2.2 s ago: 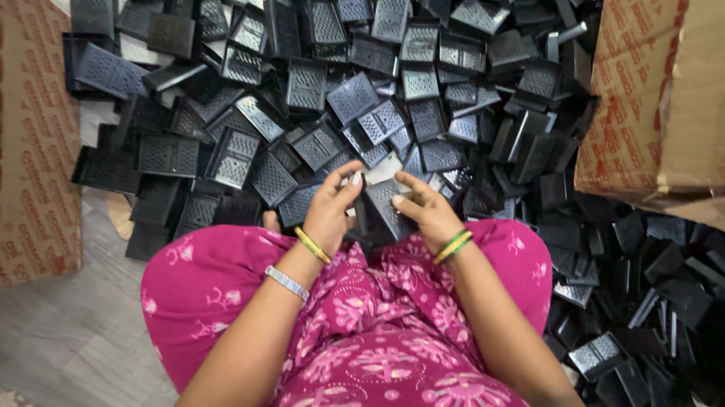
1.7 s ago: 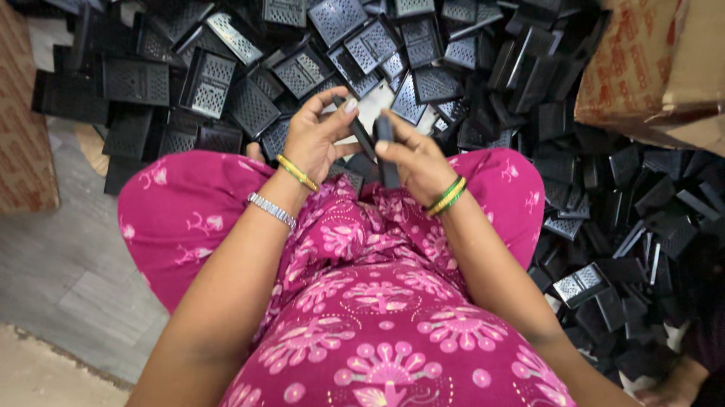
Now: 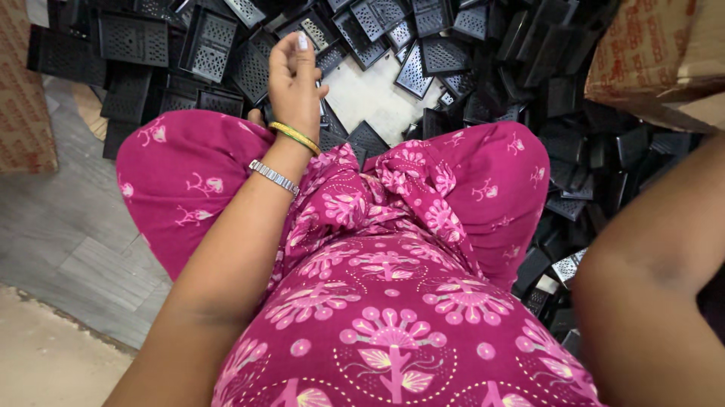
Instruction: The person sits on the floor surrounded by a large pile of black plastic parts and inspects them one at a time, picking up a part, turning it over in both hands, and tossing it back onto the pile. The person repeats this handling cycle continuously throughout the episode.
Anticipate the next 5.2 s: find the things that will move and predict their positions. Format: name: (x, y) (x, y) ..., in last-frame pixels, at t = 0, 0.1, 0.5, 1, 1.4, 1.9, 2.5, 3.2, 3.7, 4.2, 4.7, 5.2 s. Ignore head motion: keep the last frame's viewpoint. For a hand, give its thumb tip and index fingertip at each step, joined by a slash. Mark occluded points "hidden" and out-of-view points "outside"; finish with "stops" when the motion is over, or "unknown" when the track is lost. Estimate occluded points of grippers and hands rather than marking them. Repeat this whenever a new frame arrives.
black perforated plastic lid: hidden hidden hidden hidden hidden (351, 105) (321, 103) (350, 84) (359, 86) (387, 97) (394, 106) hidden
black perforated plastic tray: hidden hidden hidden hidden (395, 20) (395, 20) (390, 6) (371, 86) (367, 83) (393, 91) (399, 103) hidden
left hand: (305, 43)/(304, 38) (302, 45)/(295, 37) (269, 52)/(244, 33) (297, 61)/(269, 40) (303, 59)/(279, 39) (349, 92)/(340, 86) (308, 70)/(311, 74) (353, 72)/(350, 48) (367, 83)/(361, 57) (360, 80)/(366, 69) (372, 105)/(375, 87) (334, 70)/(329, 62)

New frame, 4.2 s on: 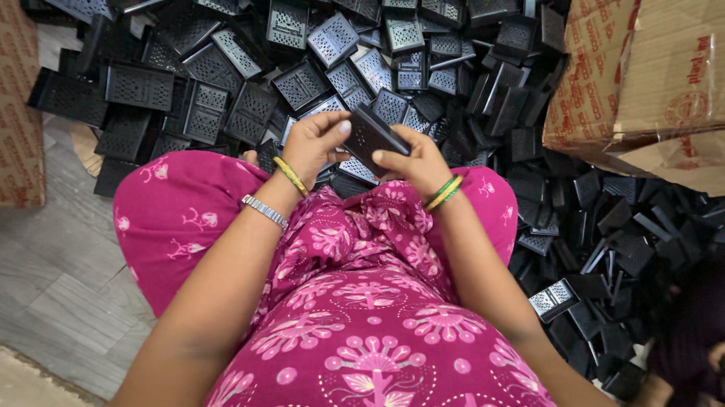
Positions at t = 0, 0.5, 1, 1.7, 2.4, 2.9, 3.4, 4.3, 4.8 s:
black perforated plastic lid: hidden hidden hidden hidden (324, 128) (350, 138) (352, 139) (351, 138) (387, 132)
black perforated plastic tray: (389, 109) (389, 109) (389, 109) (383, 112) (380, 115) (365, 134) (363, 135) (359, 134) (395, 129)
left hand: (347, 127)/(352, 118) (357, 150)/(360, 134) (322, 118)/(318, 111) (315, 126)/(302, 117) (340, 136)/(336, 135) (348, 127)/(352, 114) (347, 128)/(340, 103) (335, 121)/(340, 107) (347, 136)/(348, 119)
right hand: (377, 157)/(374, 134) (395, 151)/(395, 129) (694, 107)/(701, 95) (355, 117)/(359, 114) (362, 134)/(399, 112) (360, 145)/(357, 115) (369, 145)/(363, 127) (364, 144)/(357, 123) (435, 130)/(426, 114)

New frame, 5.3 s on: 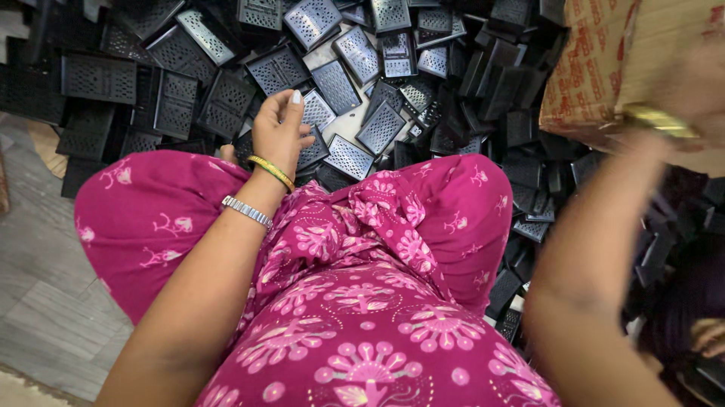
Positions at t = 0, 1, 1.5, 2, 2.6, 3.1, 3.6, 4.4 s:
black perforated plastic lid: hidden (295, 120) (275, 111) (291, 114) (325, 110) (341, 124) (345, 125) hidden
black perforated plastic tray: hidden hidden hidden (341, 99) (346, 112) (349, 120) (352, 124) hidden
left hand: (298, 98)/(298, 96) (294, 111)/(283, 88) (242, 98)/(239, 79) (262, 93)/(270, 75) (323, 102)/(319, 81) (340, 118)/(333, 89) (338, 123)/(337, 96) (329, 112)/(315, 97)
right hand: (618, 27)/(672, 23) (335, 117)/(336, 100) (324, 106)/(321, 80) (365, 94)/(366, 94) (359, 126)/(355, 107) (357, 124)/(350, 107) (348, 143)/(348, 105) (676, 44)/(709, 21)

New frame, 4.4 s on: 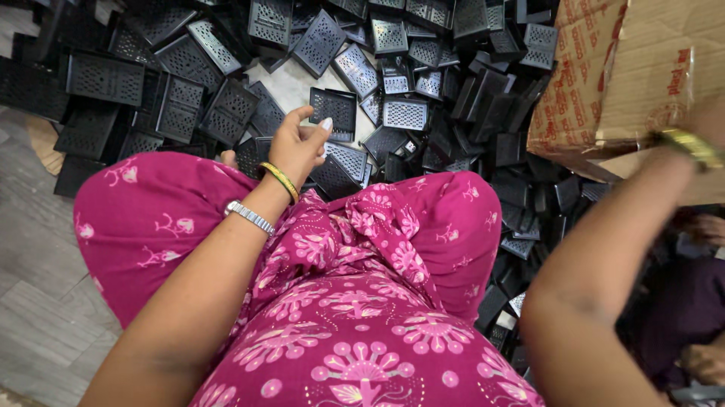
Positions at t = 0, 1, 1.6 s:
black perforated plastic tray: (404, 114) (404, 114) (384, 96)
left hand: (328, 125)/(314, 110) (314, 120)/(290, 113) (323, 127)/(316, 116)
right hand: (650, 81)/(679, 62) (311, 159)/(306, 123) (376, 113)/(388, 106)

